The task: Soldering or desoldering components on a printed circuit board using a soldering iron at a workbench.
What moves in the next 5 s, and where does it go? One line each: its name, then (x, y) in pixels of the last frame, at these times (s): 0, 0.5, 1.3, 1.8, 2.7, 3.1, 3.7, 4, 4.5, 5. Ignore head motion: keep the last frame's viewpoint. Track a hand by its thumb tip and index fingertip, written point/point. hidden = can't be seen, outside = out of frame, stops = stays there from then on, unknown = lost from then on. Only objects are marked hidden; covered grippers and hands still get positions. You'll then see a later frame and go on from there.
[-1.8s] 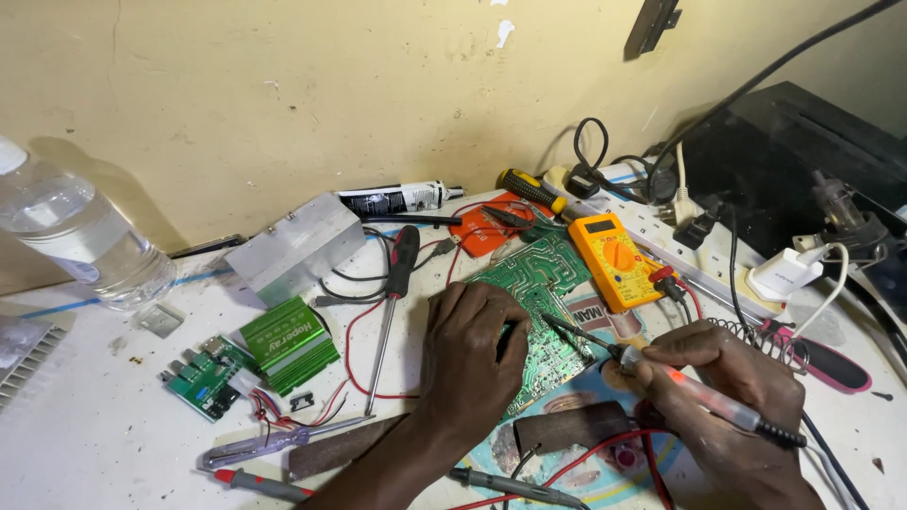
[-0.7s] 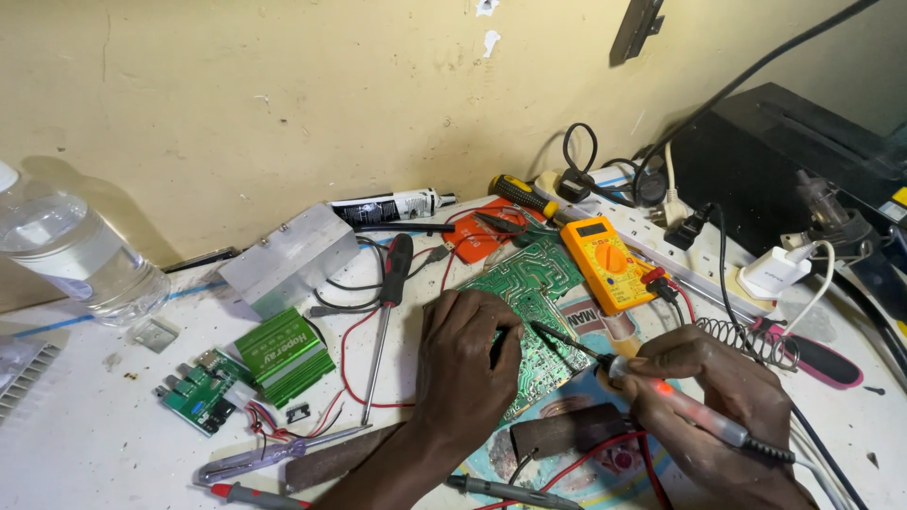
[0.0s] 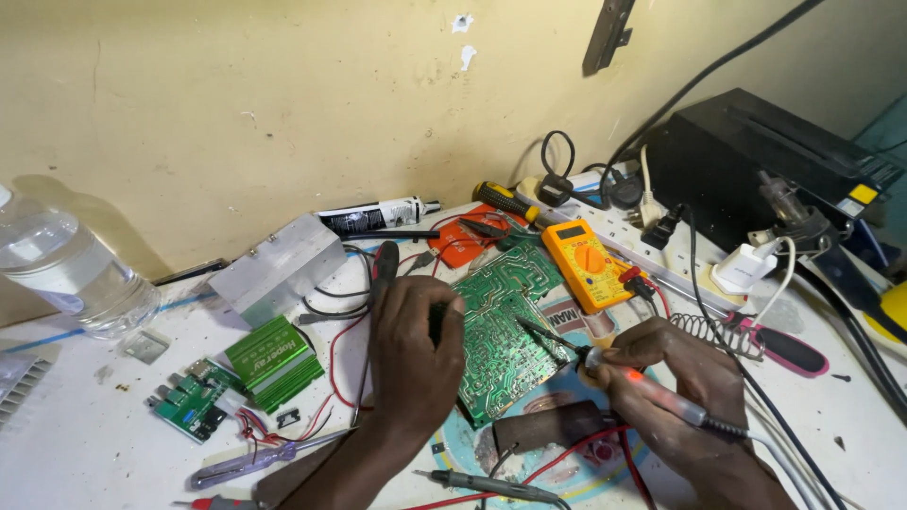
soldering iron with clear handle: (629, 375) (639, 374) (644, 365) (651, 362) (635, 372) (638, 377) (655, 371) (644, 374) stops
left hand: (456, 303)/(455, 309) (428, 322)/(409, 305) (475, 332)/(427, 298) (461, 324)/(418, 290) (458, 327)/(415, 287) (461, 328)/(416, 283) (464, 330)/(421, 288) stops
right hand: (600, 370)/(616, 374) (610, 371)/(621, 375) (622, 359)/(630, 359) (627, 358)/(634, 351) (609, 366)/(614, 366) (615, 372)/(624, 376) (633, 365)/(639, 361) (621, 368)/(629, 365) stops

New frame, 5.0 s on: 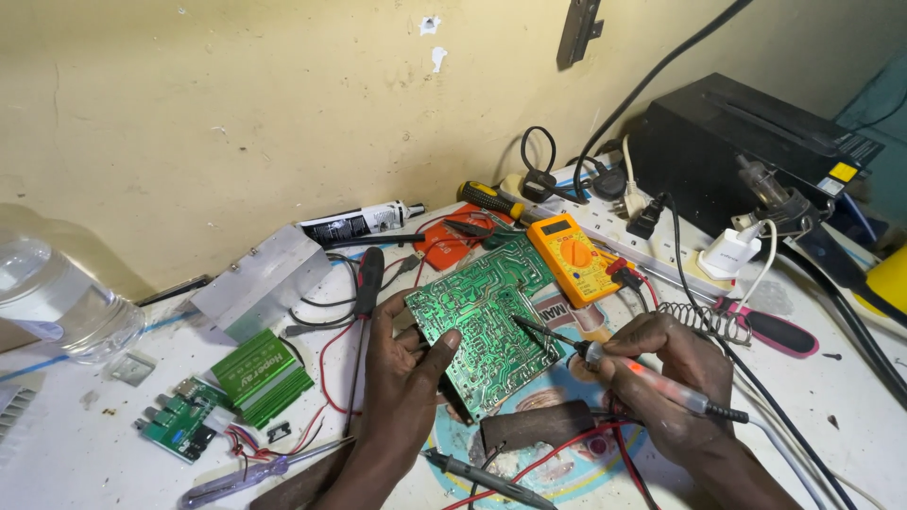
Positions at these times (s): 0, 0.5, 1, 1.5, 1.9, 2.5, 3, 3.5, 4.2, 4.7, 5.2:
large green circuit board: (483, 324) (466, 295) (428, 283) (461, 285) (502, 334) (512, 280) (518, 275) (515, 279) (513, 276) (510, 286) (475, 320)
soldering iron with clear handle: (628, 367) (685, 334) (683, 322) (683, 303) (638, 299) (627, 328) (626, 328) (620, 333) (614, 335) (613, 341) (571, 354)
left hand: (453, 334)/(411, 293) (424, 317)/(404, 300) (412, 329)/(430, 310) (411, 332)/(435, 319) (439, 328)/(443, 320) (429, 311)/(461, 316) (431, 314)/(456, 324) (442, 319)/(462, 331) (438, 317)/(435, 324) (461, 326)/(434, 303) (487, 356)/(446, 349)
right hand: (605, 361)/(612, 356) (676, 329)/(686, 316) (682, 315)/(686, 307) (715, 297)/(679, 286) (571, 366)/(618, 267) (568, 353)/(595, 314) (572, 348)/(596, 328) (569, 352)/(589, 327) (573, 355)/(582, 328) (552, 366)/(572, 331) (534, 396)/(539, 353)

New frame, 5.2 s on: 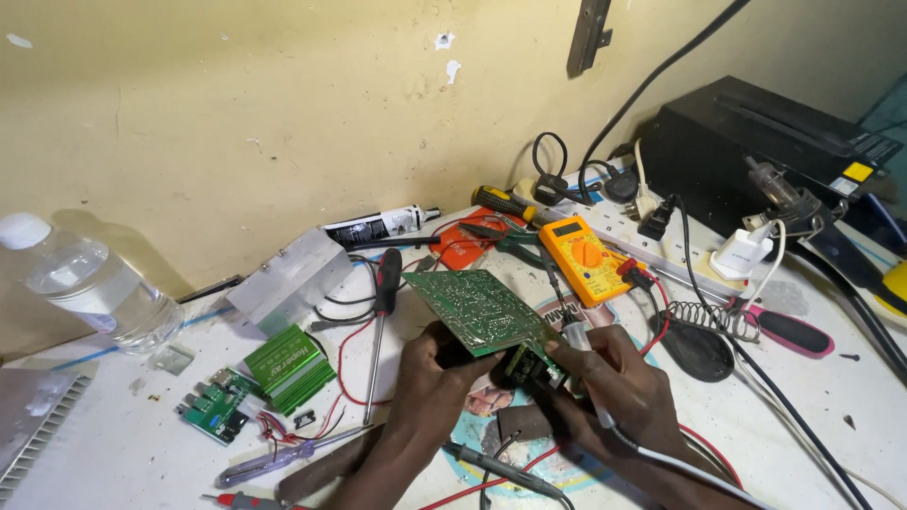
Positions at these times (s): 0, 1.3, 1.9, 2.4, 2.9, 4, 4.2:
soldering iron with clear handle: (581, 350) (606, 357) (616, 356) stops
left hand: (500, 352)/(462, 345) (485, 351)/(465, 297) (490, 353)/(478, 307) (492, 350)/(477, 302) (494, 352)/(481, 310) (483, 359)/(473, 325) (488, 355)/(479, 325)
right hand: (545, 390)/(549, 349) (589, 367)/(591, 345) (599, 364)/(596, 348) (605, 366)/(600, 347) (608, 369)/(603, 351) stops

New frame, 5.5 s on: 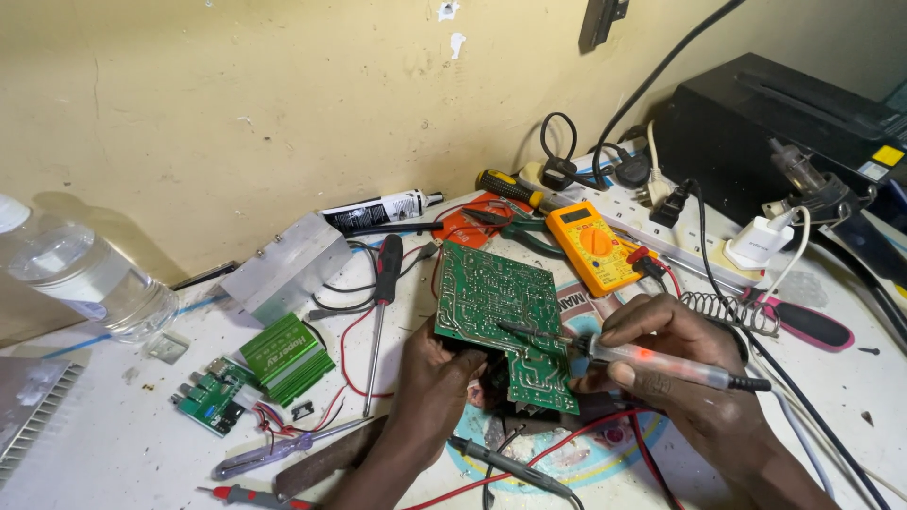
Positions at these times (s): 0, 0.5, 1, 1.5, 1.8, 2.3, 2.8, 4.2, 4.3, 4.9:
left hand: (485, 351)/(461, 307) (489, 350)/(477, 312) (488, 351)/(483, 317) (485, 350)/(474, 314) (486, 347)/(457, 325) (494, 347)/(473, 306) (490, 347)/(469, 314) (483, 356)/(442, 284) (482, 353)/(442, 283) (490, 358)/(453, 283)

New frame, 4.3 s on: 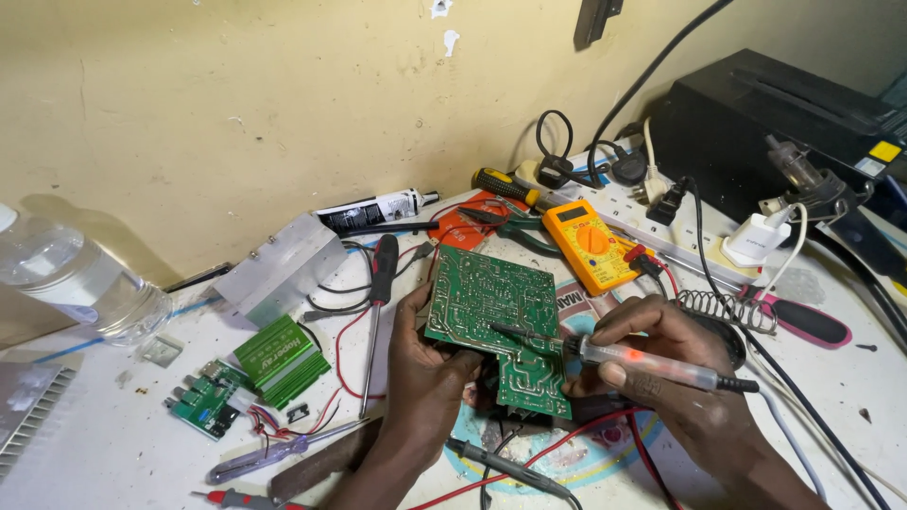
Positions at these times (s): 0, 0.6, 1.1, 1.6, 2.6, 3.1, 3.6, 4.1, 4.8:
large green circuit board: (497, 320) (499, 324) (499, 324) (499, 324) (498, 325) (507, 315) (514, 316) (517, 325) (519, 325)
soldering iron with clear handle: (624, 357) (628, 355) (631, 356) (629, 360) (628, 358) (628, 341) (639, 331) (639, 347) (634, 348)
left hand: (477, 353)/(436, 283) (485, 358)/(448, 282) (481, 357)/(446, 276) (488, 351)/(453, 285) (472, 359)/(442, 287) (483, 344)/(443, 290) (496, 348)/(473, 291) (492, 347)/(478, 302) (493, 341)/(493, 310)
right hand: (607, 372)/(601, 348) (612, 372)/(610, 348) (618, 368)/(608, 344) (613, 373)/(604, 353) (618, 375)/(605, 352) (618, 339)/(605, 322) (623, 340)/(624, 319) (618, 352)/(625, 338) (612, 355)/(617, 337)

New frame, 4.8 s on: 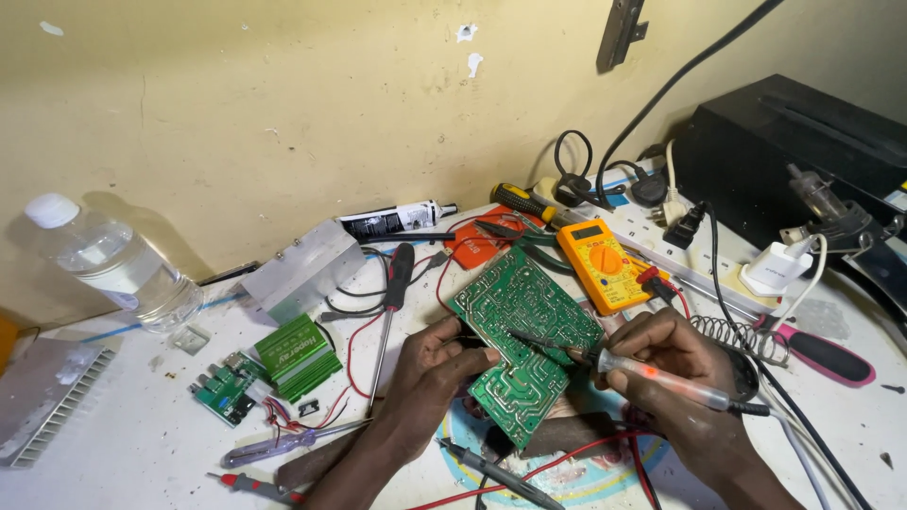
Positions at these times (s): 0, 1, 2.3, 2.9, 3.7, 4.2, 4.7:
left hand: (498, 352)/(501, 323) (485, 349)/(452, 314) (488, 357)/(490, 332) (491, 359)/(491, 316) (492, 368)/(488, 325) (479, 369)/(483, 308) (468, 313)/(471, 293)

